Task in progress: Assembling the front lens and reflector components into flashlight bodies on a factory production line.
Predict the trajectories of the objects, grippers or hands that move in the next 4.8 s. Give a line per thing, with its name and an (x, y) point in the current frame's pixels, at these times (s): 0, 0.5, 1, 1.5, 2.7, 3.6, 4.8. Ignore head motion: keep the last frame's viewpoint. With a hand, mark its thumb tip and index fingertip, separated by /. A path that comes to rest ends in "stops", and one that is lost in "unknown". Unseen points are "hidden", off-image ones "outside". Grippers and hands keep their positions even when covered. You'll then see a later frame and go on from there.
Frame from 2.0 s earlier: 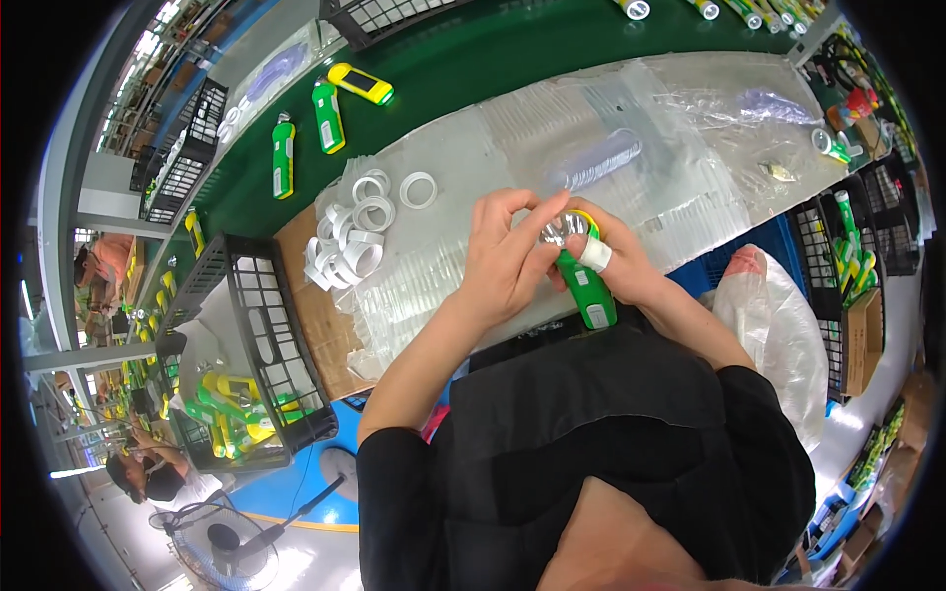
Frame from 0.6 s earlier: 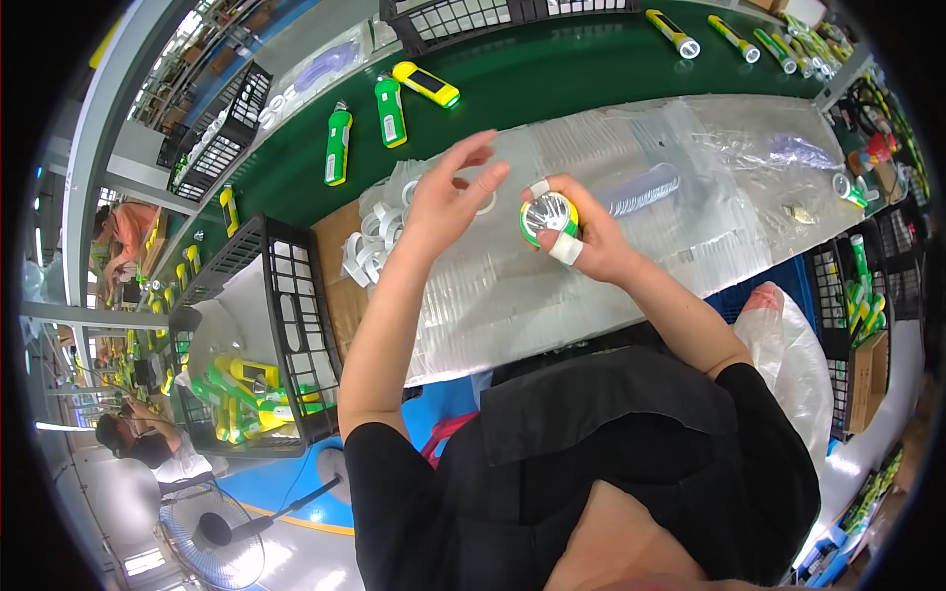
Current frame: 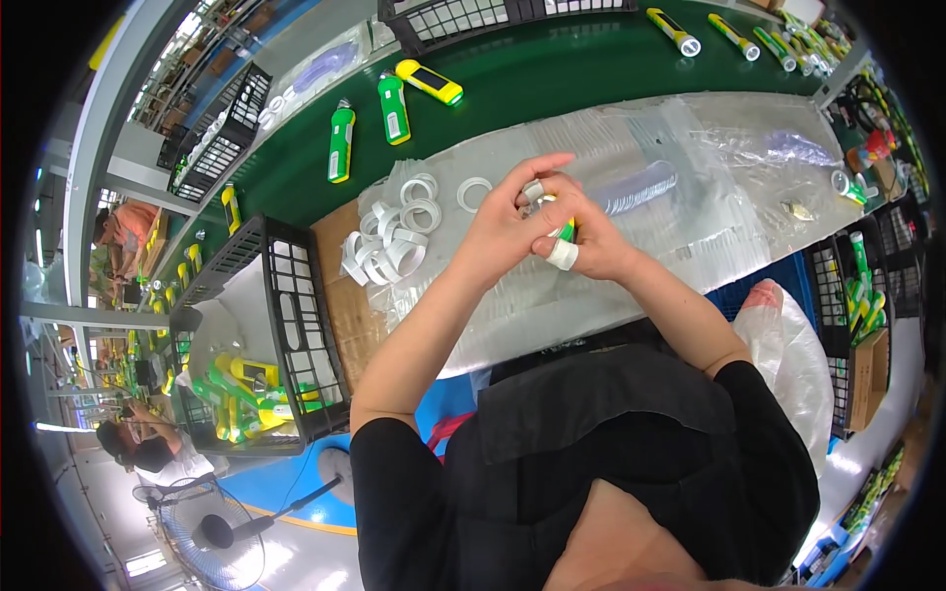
green and yellow flashlight: (556, 226) (556, 201) (563, 205) (562, 202) (598, 226) (583, 236) (580, 142)
white plastic ring: (476, 195) (477, 186) (502, 166) (486, 174) (537, 184) (591, 174) hidden
left hand: (565, 198)/(560, 160) (482, 205)/(479, 170) (511, 193)/(492, 138) (488, 158)/(490, 148) (537, 223)/(537, 190) (602, 210)/(596, 176) (609, 166)/(592, 130)
right hand: (530, 250)/(525, 198) (538, 198)/(532, 168) (538, 195)/(534, 165) (542, 194)/(536, 165) (559, 193)/(535, 141) (610, 196)/(613, 159) (593, 120)/(588, 108)

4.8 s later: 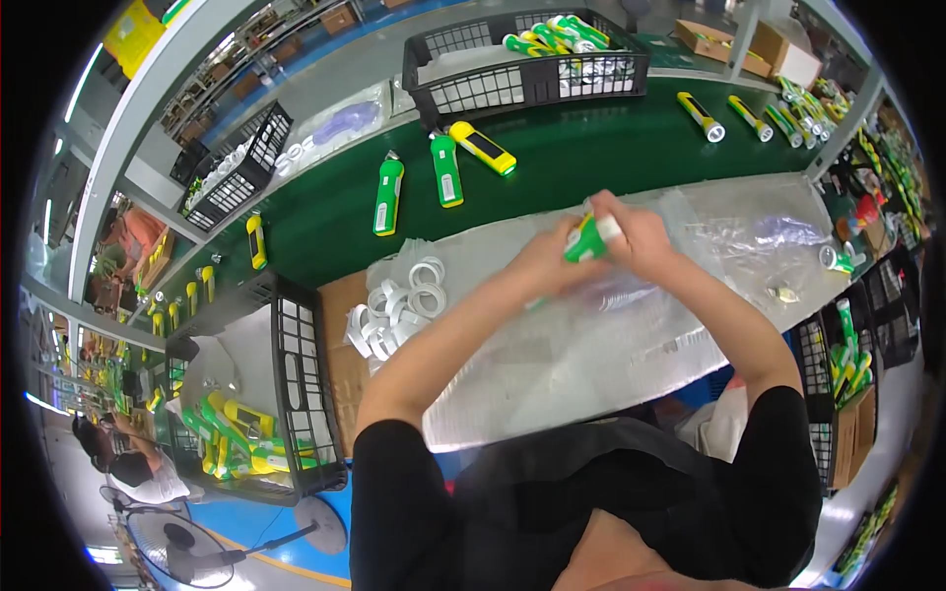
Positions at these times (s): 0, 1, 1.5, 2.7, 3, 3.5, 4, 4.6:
green and yellow flashlight: (582, 244) (634, 130) stops
green and yellow flashlight: (483, 148) (604, 302) (592, 408) (596, 397) (565, 398) (567, 329) (565, 330) (574, 338)
white plastic ring: (427, 300) (427, 300) (427, 300) (427, 300) (427, 300) (435, 279) (543, 283) (575, 284)
left hand: (606, 265)/(593, 227) (565, 288)/(562, 264) (564, 345)/(588, 333) (565, 368)/(580, 331) (540, 365)/(557, 332) (449, 282)/(427, 254) (550, 312)/(547, 277) (571, 328)/(574, 287)
right hand: (596, 220)/(592, 206) (596, 260)/(575, 266) (561, 379)/(552, 348) (575, 361)/(557, 335) (546, 356)/(529, 334) (560, 306)/(552, 271) (546, 301)/(545, 264) (583, 301)/(584, 259)

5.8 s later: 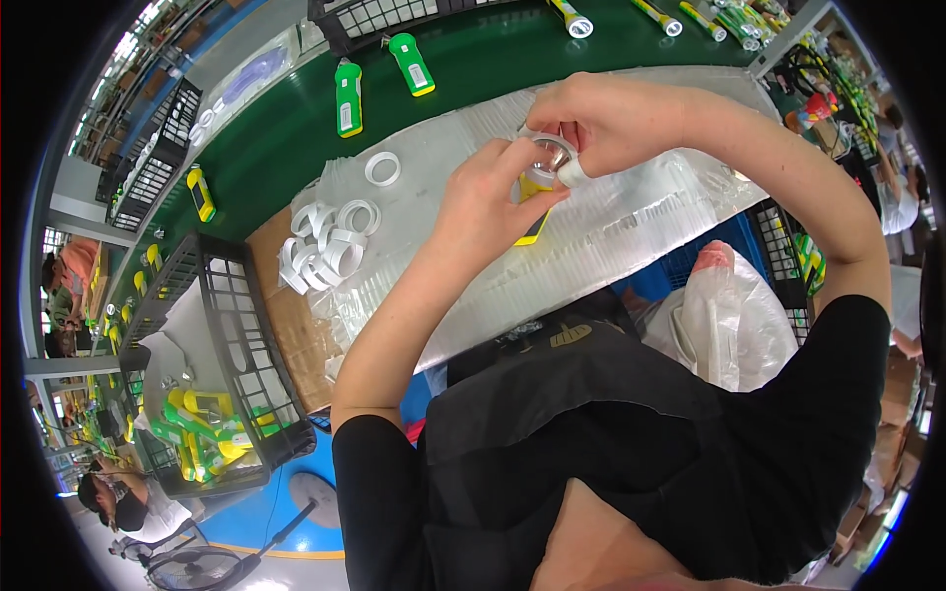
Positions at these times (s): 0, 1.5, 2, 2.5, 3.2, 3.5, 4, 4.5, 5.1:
green and yellow flashlight: (535, 207) (524, 221) (521, 245) (299, 70) (341, 86) stops
green and yellow flashlight: (411, 65) (411, 65) (411, 65) (428, 56) (500, 106) (535, 202) (592, 262) (599, 251) (534, 276)
white plastic ring: (548, 158) (534, 149) (479, 174) (294, 85) (343, 105) stops
left hand: (561, 195)/(550, 160) (551, 174)/(532, 141) (547, 197)/(497, 181) (312, 85)/(295, 81) (470, 92)/(467, 90) (493, 165)/(502, 165) (534, 189)/(526, 159) (538, 210)/(540, 169) (502, 245)/(516, 213)
right hand: (584, 156)/(560, 142) (530, 160)/(553, 120) (514, 300)/(486, 270) (421, 63)/(445, 36) (495, 142)/(505, 84) (523, 227)/(526, 170) (565, 220)/(544, 204) (574, 222)/(548, 209) (505, 237)/(483, 224)

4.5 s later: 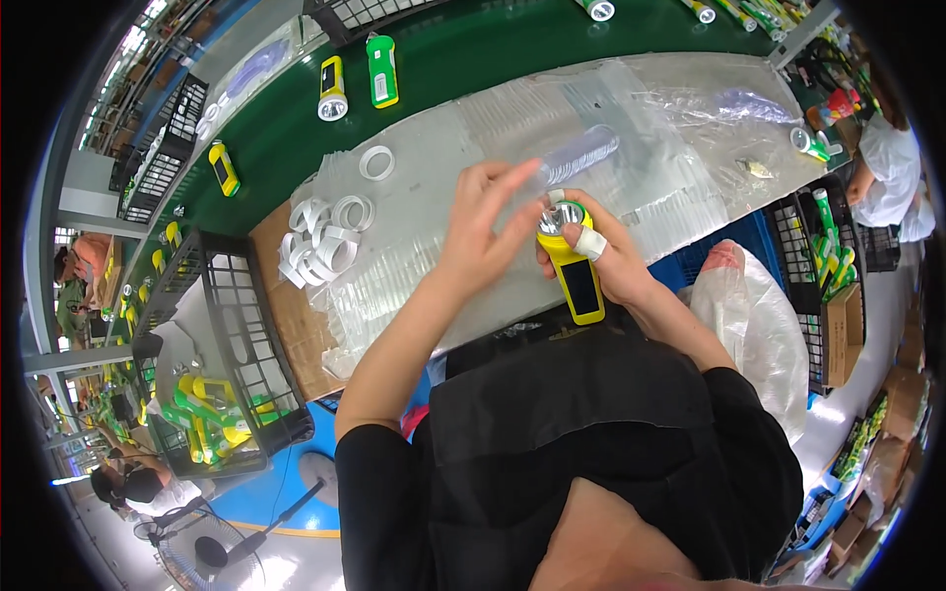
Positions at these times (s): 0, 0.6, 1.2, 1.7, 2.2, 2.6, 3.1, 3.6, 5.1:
green and yellow flashlight: (572, 266) (506, 292) (477, 193) (495, 213) (501, 222) (507, 223) (509, 224) (515, 233) (355, 60)
white plastic ring: (377, 163) (377, 163) (389, 133) (463, 161) (510, 157) (525, 164) (537, 165) (540, 153) (319, 67)
left hand: (530, 207)/(531, 164) (485, 247)/(501, 212) (399, 149)/(384, 117) (472, 199)/(468, 167) (517, 210)/(514, 164) (545, 204)/(527, 166) (549, 208)/(534, 171) (552, 189)/(541, 151) (358, 58)/(335, 49)
right hand: (563, 223)/(539, 206) (488, 239)/(469, 223) (475, 183)/(462, 153) (481, 188)/(461, 142) (530, 184)/(513, 136) (565, 171)/(537, 152) (578, 167)/(553, 154) (549, 161)/(572, 127) (425, 47)/(452, 48)

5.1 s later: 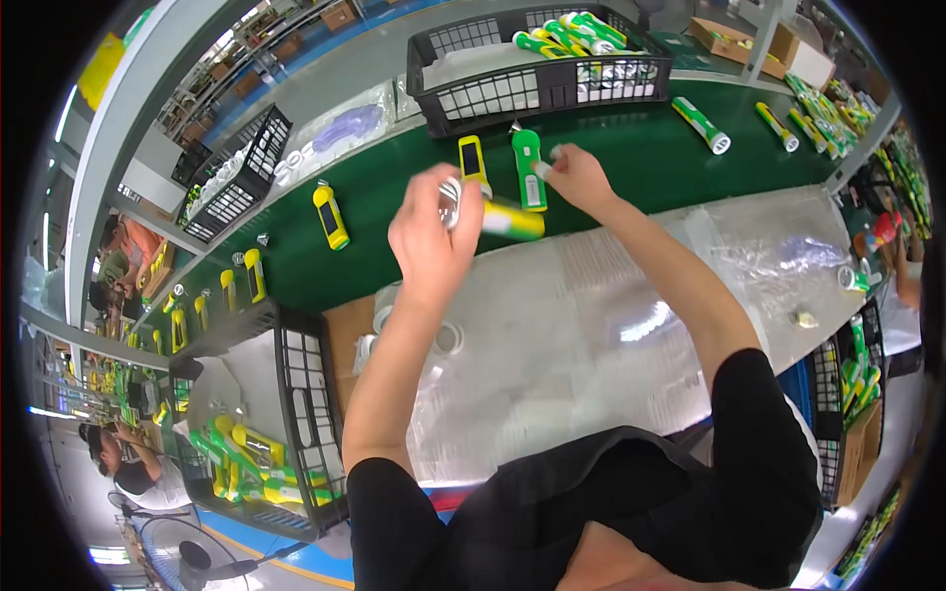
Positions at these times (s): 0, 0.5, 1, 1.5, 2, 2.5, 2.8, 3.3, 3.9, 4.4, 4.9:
green and yellow flashlight: (495, 217) (515, 156) (621, 253) stops
green and yellow flashlight: (529, 168) (612, 183) (647, 376) (643, 459) (656, 460) (604, 483) (574, 483) (573, 463) (575, 420) (590, 415) (606, 434)
white plastic ring: (451, 204) (542, 227) (629, 256) stops
white plastic ring: (443, 335) (443, 335) (443, 335) (443, 335) (443, 335) (443, 335) (443, 335) (443, 335) (447, 338) (557, 326) (580, 329)
left hand: (483, 194)/(461, 177) (531, 179)/(518, 165) (619, 305)/(618, 293) (614, 351)/(614, 311) (610, 358)/(613, 319) (580, 416)/(601, 389) (562, 404)/(581, 367) (539, 397)/(565, 355) (461, 332)/(455, 288) (566, 354)/(551, 336) (587, 362)/(584, 328)
right hand: (531, 172)/(552, 173) (580, 154)/(583, 159) (615, 354)/(634, 300) (631, 383)/(619, 357) (643, 391)/(624, 366) (582, 414)/(566, 390) (568, 399)/(549, 365) (552, 403)/(534, 363) (566, 345)/(556, 309) (564, 340)/(557, 304) (592, 341)/(588, 276)

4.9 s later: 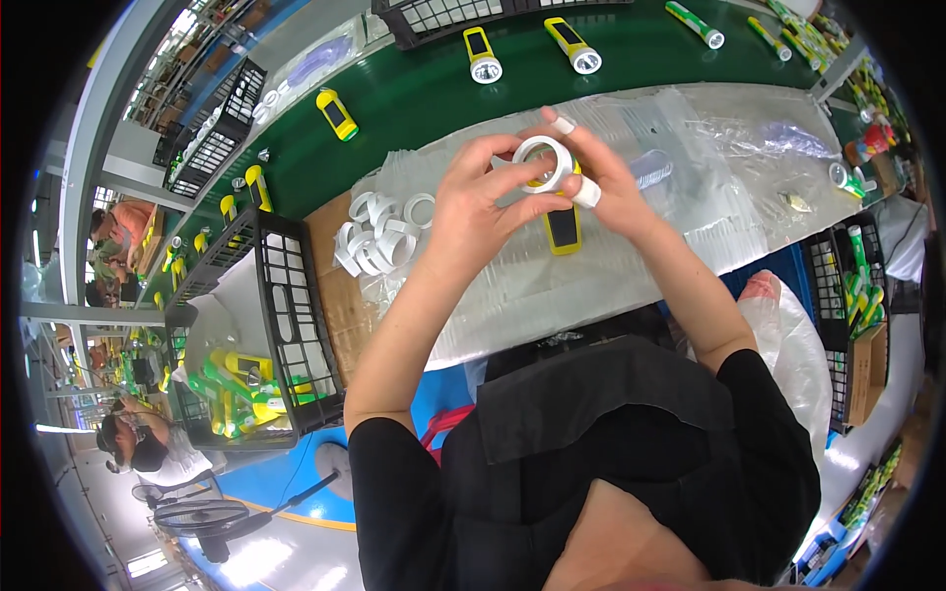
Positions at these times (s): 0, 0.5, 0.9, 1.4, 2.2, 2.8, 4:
green and yellow flashlight: (560, 214) (573, 217) (580, 217) (578, 215) (575, 213) (579, 298) (568, 40)
green and yellow flashlight: (337, 115) (337, 115) (337, 115) (337, 115) (337, 115) (337, 115) (574, 199)
white plastic ring: (541, 164) (583, 165) (595, 166) (592, 155) (582, 148) (572, 303) (569, 51)
left hand: (556, 205)/(546, 167) (598, 203)/(580, 166) (609, 202)/(592, 166) (610, 194)/(589, 159) (598, 186)/(577, 153) (609, 313)/(595, 274) (527, 186)/(516, 159)
right hand: (556, 177)/(546, 119) (610, 177)/(587, 149) (620, 183)/(607, 157) (595, 176)/(611, 140) (578, 168)/(601, 130) (571, 288)/(537, 255) (572, 185)/(554, 164)

